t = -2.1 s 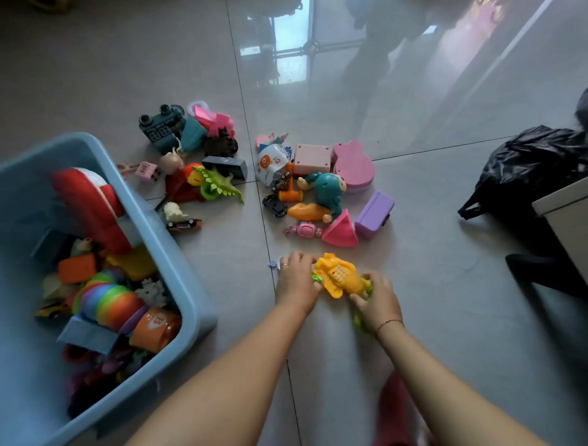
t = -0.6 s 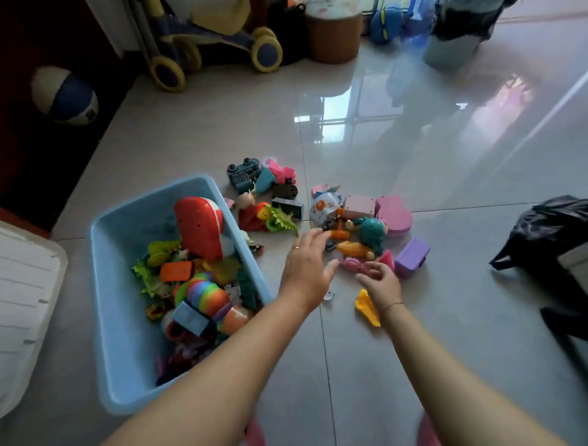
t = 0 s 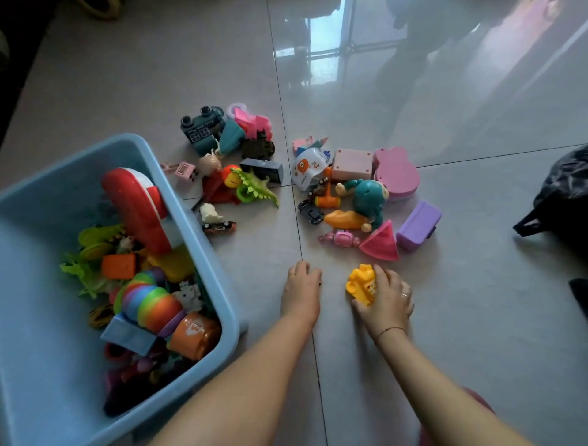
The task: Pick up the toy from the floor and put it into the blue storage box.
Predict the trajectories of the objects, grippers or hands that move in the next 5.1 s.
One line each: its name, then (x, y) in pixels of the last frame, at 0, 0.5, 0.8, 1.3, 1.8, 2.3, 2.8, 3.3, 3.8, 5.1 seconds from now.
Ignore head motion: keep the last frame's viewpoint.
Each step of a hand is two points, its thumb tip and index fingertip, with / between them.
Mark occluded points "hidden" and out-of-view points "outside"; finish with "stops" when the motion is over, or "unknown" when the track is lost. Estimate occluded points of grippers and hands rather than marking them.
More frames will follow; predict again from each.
yellow toy phone: (362, 284) (320, 220) (176, 212) (106, 278) stops
small white toy piece: (293, 255) (263, 228) (61, 260) hidden hidden hidden hidden hidden hidden hidden
tiny blue toy piece: (309, 280) (309, 280) (309, 280) (309, 280) (311, 279) (263, 264) (180, 237) hidden hidden hidden
pink triangular toy: (380, 242) (380, 242) (380, 242) (380, 241) (379, 241) (374, 252) (272, 200) (86, 231) stops
purple toy box: (418, 225) (418, 225) (418, 225) (418, 225) (418, 225) (418, 225) (418, 225) (418, 225) (415, 224) (188, 213)
small pink robot figure: (341, 239) (341, 239) (341, 239) (341, 239) (341, 239) (341, 239) (341, 239) (341, 239) (340, 238) (83, 239)
left hand: (315, 281)/(318, 274) (271, 236)/(257, 208) (61, 266)/(36, 247) (240, 217)/(228, 187) (319, 283)/(310, 270) (312, 286)/(310, 284) (174, 235)/(176, 230) (103, 226)/(99, 208) (337, 222)/(328, 206) (64, 257)/(42, 255)
right hand: (354, 297)/(376, 264) (288, 242)/(331, 200) (95, 266)/(153, 197) (330, 239)/(356, 222) (367, 249)/(395, 242) (373, 259)/(380, 261) (255, 224)/(262, 222) (230, 219)/(246, 210) (399, 221)/(435, 213) (132, 241)/(172, 197)

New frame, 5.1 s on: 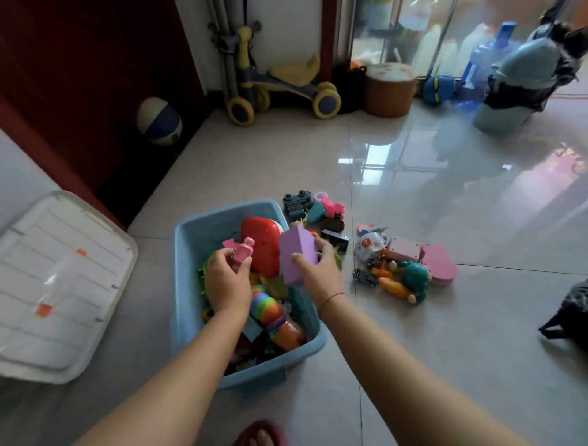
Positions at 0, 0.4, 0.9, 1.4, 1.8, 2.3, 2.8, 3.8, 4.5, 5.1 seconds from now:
purple toy box: (297, 253) (245, 253) stops
dark gray toy jeep: (365, 277) (365, 277) (365, 277) (365, 280) (351, 267) (325, 243) hidden hidden hidden hidden
teal monkey toy: (414, 277) (414, 277) (414, 277) (410, 269) (415, 288) (374, 239) (258, 272) (266, 269) stops
toy croissant: (393, 288) (393, 288) (393, 288) (393, 288) (393, 288) (393, 288) (393, 288) (391, 302) (346, 238) (276, 279)
orange toy hammer: (381, 271) (381, 271) (381, 271) (381, 271) (381, 271) (381, 271) (381, 271) (389, 281) (370, 234) (265, 277)
left hand: (248, 256)/(235, 253) (291, 243)/(261, 226) (384, 276)/(366, 258) (367, 284)/(367, 271) (370, 275)/(368, 262) (333, 249)/(324, 229) (240, 258)/(218, 238) (392, 307)/(382, 292) (353, 245)/(336, 229) (242, 272)/(209, 268)
right hand: (294, 255)/(312, 238) (328, 252)/(347, 239) (393, 288)/(416, 269) (392, 291)/(397, 282) (401, 300)/(408, 307) (363, 258)/(371, 261) (266, 274)/(288, 260) (405, 286)/(400, 270) (375, 250)/(378, 247) (272, 285)/(280, 277)

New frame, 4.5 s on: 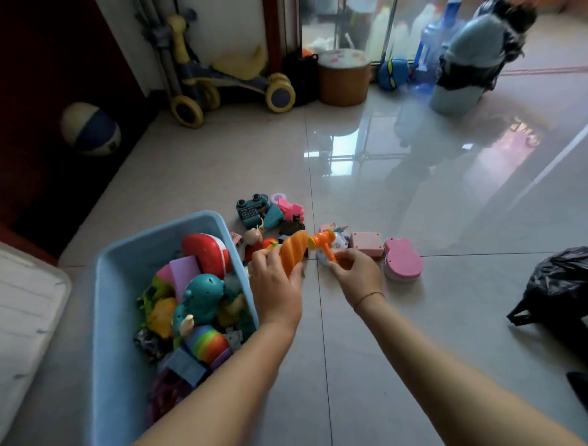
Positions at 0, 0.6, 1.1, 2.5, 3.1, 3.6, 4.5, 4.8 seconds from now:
toy croissant: (292, 251) (215, 309) (142, 363) (142, 363) (142, 363) hidden hidden hidden
orange toy hammer: (322, 241) (201, 309) hidden hidden (235, 335) stops
white toy with orange markings: (331, 248) (331, 248) (331, 248) (333, 250) (151, 260) hidden hidden hidden
pink and white bunny box: (402, 259) (402, 259) (402, 259) (396, 274) (226, 260) (148, 320) stops
pale pink rectangular toy house: (367, 244) (367, 244) (367, 244) (367, 244) (367, 244) (367, 244) (360, 246) (361, 259)
left hand: (299, 259)/(279, 242) (165, 310)/(125, 309) (299, 253)/(267, 226) (348, 260)/(322, 242) (171, 258)/(122, 250) (163, 240)/(119, 234) (350, 267)/(328, 251) (346, 275)/(331, 256)
right hand: (328, 260)/(331, 255) (203, 321)/(215, 309) (341, 258)/(368, 237) (383, 282)/(413, 266) (193, 294)/(235, 239) (201, 245)/(232, 211) (360, 257)/(368, 230) (364, 269)/(371, 248)

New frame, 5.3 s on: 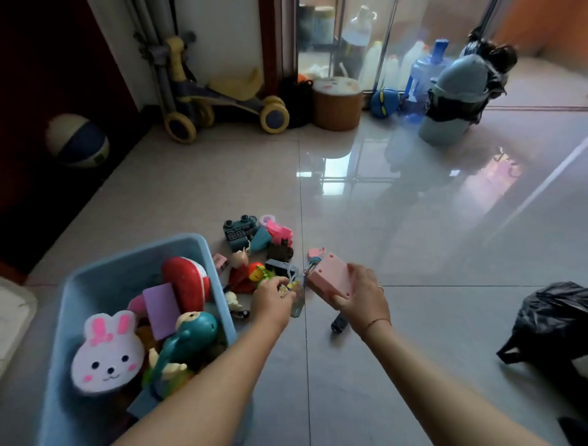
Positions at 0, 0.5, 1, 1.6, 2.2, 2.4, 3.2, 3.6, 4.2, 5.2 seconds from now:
pale pink rectangular toy house: (330, 278) (167, 284) (134, 267) (147, 276) stops
colorful pop-it keychain: (290, 288) (96, 302) (91, 279) (99, 291) (106, 302) stops
blue toy cart: (314, 262) (314, 262) (314, 262) (314, 262) (314, 262) (314, 262) (316, 272) (199, 310) outside outside
small black toy car: (340, 323) (340, 323) (340, 323) (340, 323) (340, 323) (340, 323) (352, 313) (239, 329) hidden hidden
green and white stegosaurus: (266, 274) (266, 274) (266, 274) (266, 274) (266, 274) (266, 274) (266, 274) (266, 274) (266, 274) (281, 291)
left hand: (294, 287)/(287, 276) (80, 308)/(72, 299) (87, 280)/(77, 275) (119, 271)/(113, 261) (301, 267)/(284, 248) (320, 274)/(305, 259) (322, 283)/(316, 261) (193, 342)/(192, 307) (100, 428)/(117, 382) (272, 293)/(253, 282)
right hand: (327, 288)/(345, 265) (153, 305)/(178, 270) (131, 283)/(133, 249) (158, 268)/(159, 248) (319, 295)/(341, 273) (326, 303)/(351, 290) (343, 310)/(354, 304) (223, 336)/(232, 311) (160, 395)/(156, 373) (273, 300)/(288, 283)

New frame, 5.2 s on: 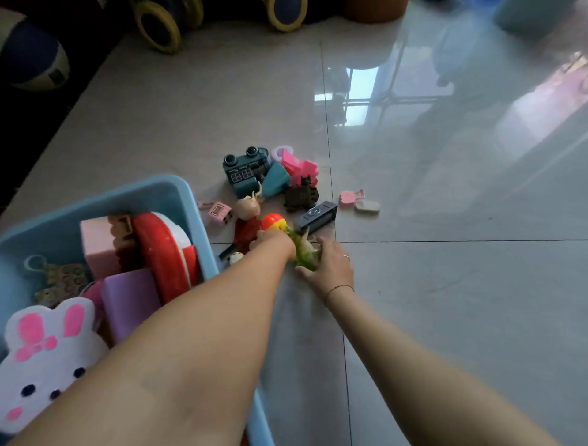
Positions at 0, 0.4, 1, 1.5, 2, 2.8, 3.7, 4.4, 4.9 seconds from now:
green and white stegosaurus: (306, 250) (352, 254) (358, 244) (144, 274) outside stops
red-brown toy horse: (245, 234) (255, 241) (302, 248) outside outside stops
blue storage box: (110, 317) (110, 317) (110, 317) (110, 317) (144, 376) (33, 339) (20, 342) stops
black and orange toy car: (261, 306) (261, 306) (261, 306) (261, 306) (261, 306) (261, 306) (261, 306) (272, 304) outside
white toy sheep: (236, 258) (236, 258) (236, 258) (236, 258) (236, 258) (236, 258) (236, 258) (318, 292) (62, 352)
left hand: (295, 254)/(269, 239) (283, 273)/(278, 257) (303, 226)/(302, 222) outside (4, 440)/outside outside (275, 322)/(255, 276) (281, 311)/(272, 286) outside
right hand: (297, 265)/(316, 240) (344, 268)/(358, 261) (347, 268)/(361, 267) (38, 377)/(94, 360) (150, 350)/(201, 283) (35, 361)/(101, 300) (320, 332)/(322, 277) (296, 306)/(304, 278) outside

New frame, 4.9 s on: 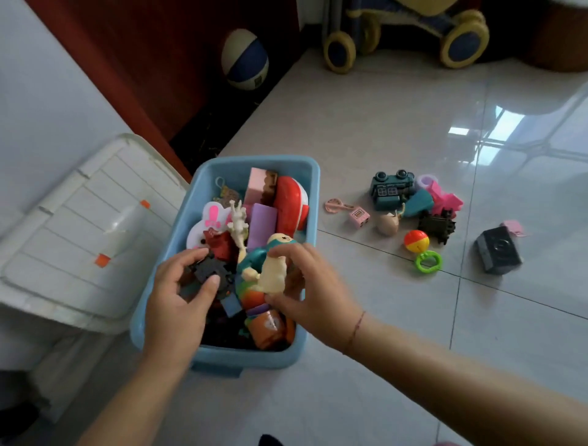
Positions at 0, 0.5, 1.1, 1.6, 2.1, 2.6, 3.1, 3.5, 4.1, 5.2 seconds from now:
white toy sheep: (271, 275) hidden hidden hidden hidden (195, 340) hidden hidden hidden hidden
ball rattle with green ring: (418, 245) (418, 245) (418, 245) (409, 271) (290, 218) (171, 295) (186, 289) stops
gray toy safe: (498, 250) (498, 250) (498, 250) (476, 252) (366, 218) (225, 299) (222, 332) stops
doll in teal dress: (405, 212) (405, 212) (405, 212) (405, 212) (405, 212) (405, 212) (405, 212) (405, 212) (404, 219) (214, 193)
dark olive toy military vehicle: (436, 226) (436, 226) (436, 226) (436, 226) (436, 226) (436, 226) (436, 226) (436, 226) (428, 235) (277, 189)
left hand: (218, 276)/(211, 249) (277, 272)/(259, 229) (434, 253)/(427, 219) (406, 274)/(407, 255) (310, 226)/(289, 198) (177, 295)/(152, 274) (254, 223)/(238, 201) (399, 210)/(386, 187) (399, 243)/(390, 224) (198, 191)/(195, 172)
right hand: (265, 294)/(267, 254) (297, 273)/(311, 225) (479, 255)/(510, 228) (480, 267)/(489, 236) (376, 232)/(385, 201) (227, 303)/(220, 267) (327, 223)/(322, 211) (429, 238)/(440, 212) (429, 248)/(434, 224) (261, 207)/(277, 174)

